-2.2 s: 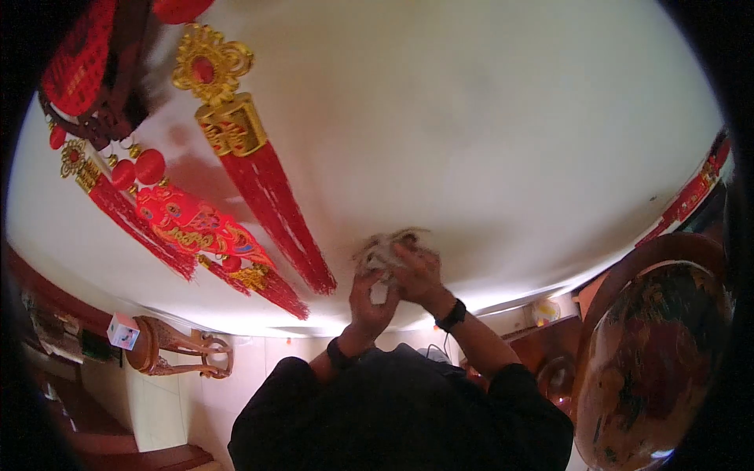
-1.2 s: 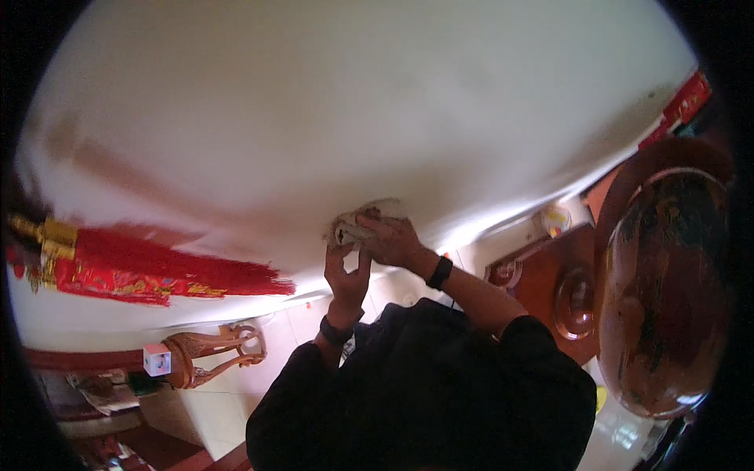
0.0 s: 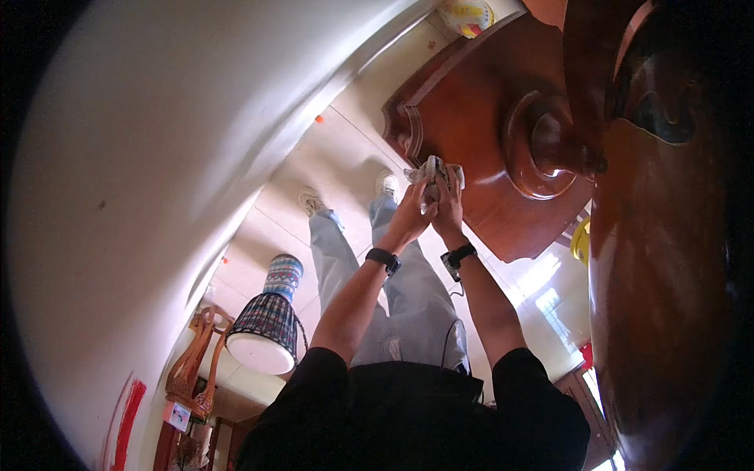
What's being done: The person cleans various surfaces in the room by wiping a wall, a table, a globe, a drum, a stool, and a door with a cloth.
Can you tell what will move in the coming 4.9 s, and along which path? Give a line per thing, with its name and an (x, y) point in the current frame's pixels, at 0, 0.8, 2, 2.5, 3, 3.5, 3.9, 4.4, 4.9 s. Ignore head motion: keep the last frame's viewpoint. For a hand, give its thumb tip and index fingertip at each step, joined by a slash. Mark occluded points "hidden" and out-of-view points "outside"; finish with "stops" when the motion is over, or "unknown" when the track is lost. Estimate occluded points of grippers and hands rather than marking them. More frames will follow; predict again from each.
grey cleaning cloth: (435, 178) (482, 169) (449, 152) (462, 191) (417, 149) (462, 208) (447, 186) (268, 217) hidden
left hand: (435, 206)/(426, 178) (488, 193)/(480, 167) (459, 178)/(446, 162) (456, 207)/(452, 198) (417, 164)/(405, 154) (460, 209)/(448, 207) (443, 198)/(435, 189) (321, 302)/(251, 229) outside/(91, 450)
right hand: (427, 197)/(436, 172) (468, 184)/(482, 167) (438, 171)/(447, 151) (446, 206)/(458, 189) (406, 169)/(410, 148) (446, 220)/(456, 204) (439, 201)/(445, 182) (284, 267)/(262, 221) unknown

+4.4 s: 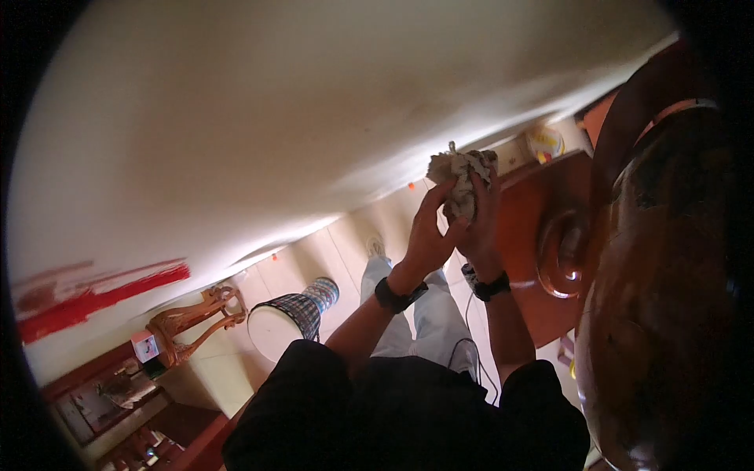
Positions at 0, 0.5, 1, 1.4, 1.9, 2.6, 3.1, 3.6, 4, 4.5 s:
grey cleaning cloth: (462, 177) (180, 202) (73, 178) (158, 192) (124, 228) (120, 166) (269, 147) (645, 458) (660, 427) (665, 278)
left hand: (458, 218)/(451, 179) (218, 255)/(176, 223) (121, 267)/(60, 222) (175, 280)/(129, 238) (130, 298)/(98, 271) (143, 264)/(92, 224) (278, 218)/(257, 161) outside (597, 442)/(650, 441) (627, 317)/(643, 246)
right hand: (447, 202)/(469, 172) (199, 238)/(168, 211) (106, 210)/(75, 169) (196, 229)/(186, 202) (176, 247)/(155, 226) (152, 187)/(157, 125) (276, 183)/(271, 140) (601, 434)/(643, 464) (637, 406)/(663, 416) (630, 281)/(663, 267)

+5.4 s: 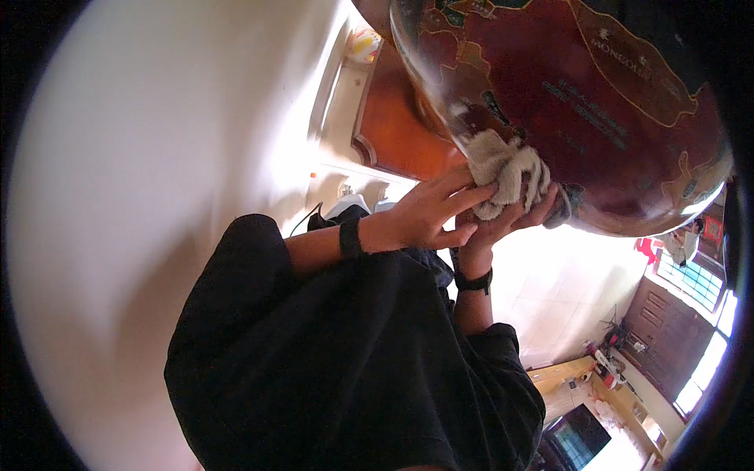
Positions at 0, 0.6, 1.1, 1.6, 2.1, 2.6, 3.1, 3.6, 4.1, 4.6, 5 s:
grey cleaning cloth: (510, 174) (633, 197) (515, 162) (406, 85) (561, 181) (504, 108) (504, 182) (592, 203) (542, 174) (548, 219) (473, 188)
large brown globe: (565, 100) (565, 100) (548, 91) (548, 94) (546, 88) (546, 93) (544, 100) (554, 101) (553, 103) (559, 112) (577, 97)
left hand: (473, 229)/(498, 191) (573, 254)/(609, 226) (482, 211)/(499, 168) (388, 137)/(378, 88) (501, 237)/(535, 202) (471, 180)/(483, 121) (473, 220)/(492, 198) (544, 226)/(567, 221) (499, 206)/(516, 195) (507, 226)/(522, 222) (460, 202)/(471, 186)
right hand: (470, 183)/(523, 181) (572, 184)/(621, 194) (474, 168)/(501, 155) (379, 115)/(381, 83) (460, 180)/(501, 180) (448, 134)/(486, 121) (461, 183)/(495, 175) (499, 171)/(541, 167) (477, 175)/(519, 169) (473, 200)/(505, 192) (457, 206)/(477, 189)

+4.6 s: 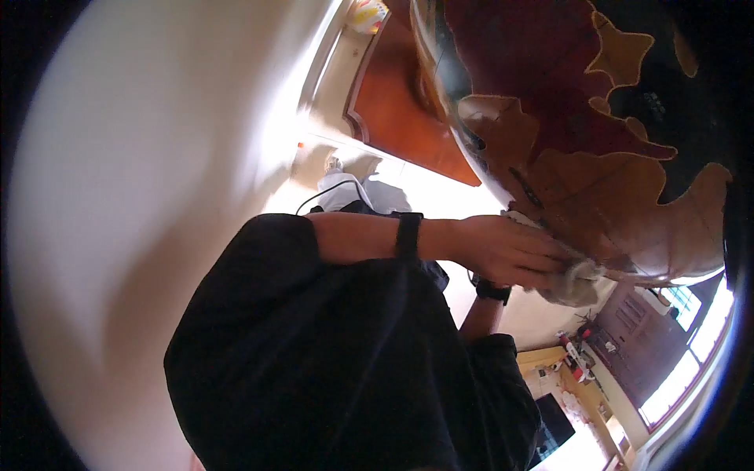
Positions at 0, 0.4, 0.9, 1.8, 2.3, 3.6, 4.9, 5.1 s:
grey cleaning cloth: (571, 278) (485, 205) (418, 160) (419, 162) (425, 164) (207, 451) outside (135, 465)
large brown globe: (583, 130) (599, 116) (589, 37) stops
left hand: (529, 280)/(547, 283) (470, 220)/(485, 205) (433, 183)/(416, 163) (423, 178)/(416, 167) (430, 181)/(421, 172) (246, 442)/(222, 453) outside outside
right hand: (492, 232)/(528, 230) (463, 219)/(487, 203) (418, 178)/(423, 159) (416, 176)/(422, 159) (419, 181)/(423, 163) (221, 441)/(206, 450) outside (150, 418)/(116, 407)

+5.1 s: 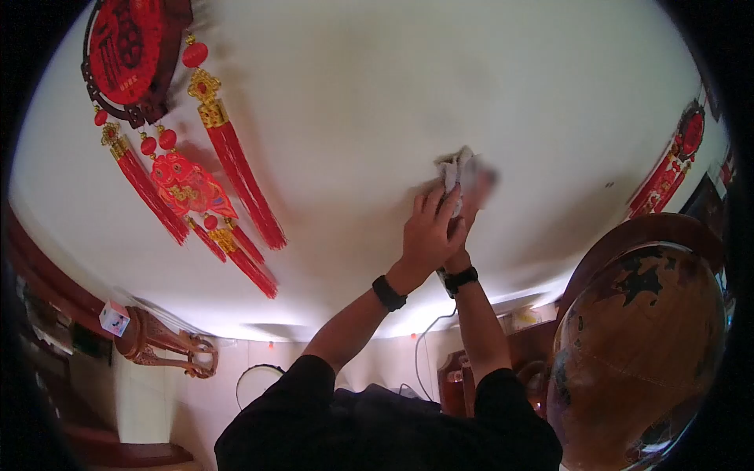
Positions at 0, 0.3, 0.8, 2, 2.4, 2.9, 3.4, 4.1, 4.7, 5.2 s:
grey cleaning cloth: (465, 173) (445, 204) (332, 214) (253, 407) (246, 380) (282, 402) (270, 387) (250, 393) (264, 415) (205, 428)
left hand: (460, 222)/(457, 190) (439, 245)/(437, 217) (344, 250)/(329, 227) (253, 418)/(251, 411) (248, 390)/(245, 383) (278, 411)/(278, 403) (266, 396)/(265, 390) (251, 399)/(248, 397) (264, 423)/(263, 422) (204, 429)/(206, 428)
right hand: (445, 202)/(462, 185) (426, 228)/(438, 213) (327, 237)/(331, 222) (253, 417)/(251, 406) (247, 391)/(246, 380) (279, 412)/(282, 400) (268, 398)/(270, 387) (252, 401)/(249, 392) (263, 424)/(264, 416) (202, 434)/(203, 426)

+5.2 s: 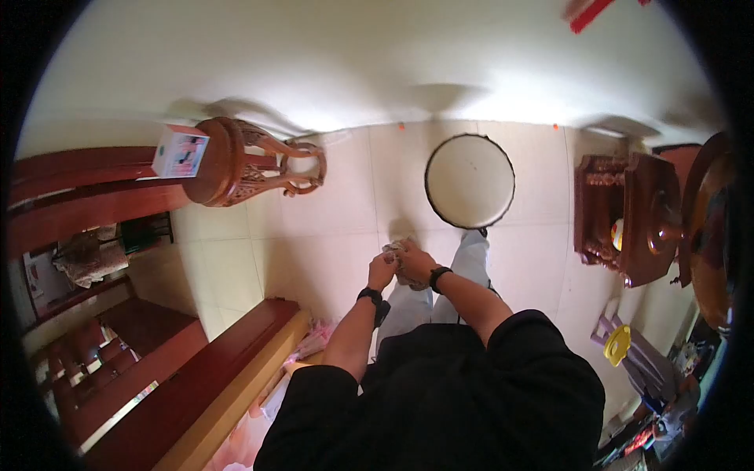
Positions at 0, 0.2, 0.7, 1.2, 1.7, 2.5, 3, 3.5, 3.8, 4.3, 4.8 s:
grey cleaning cloth: (398, 257) (364, 236) outside outside hidden outside hidden hidden outside outside hidden
left hand: (398, 260)/(395, 257) (364, 240)/(359, 236) (306, 25)/(295, 17) (250, 0)/outside unknown
right hand: (396, 270)/(393, 255) (363, 257)/(359, 229) (311, 28)/outside (250, 7)/outside unknown

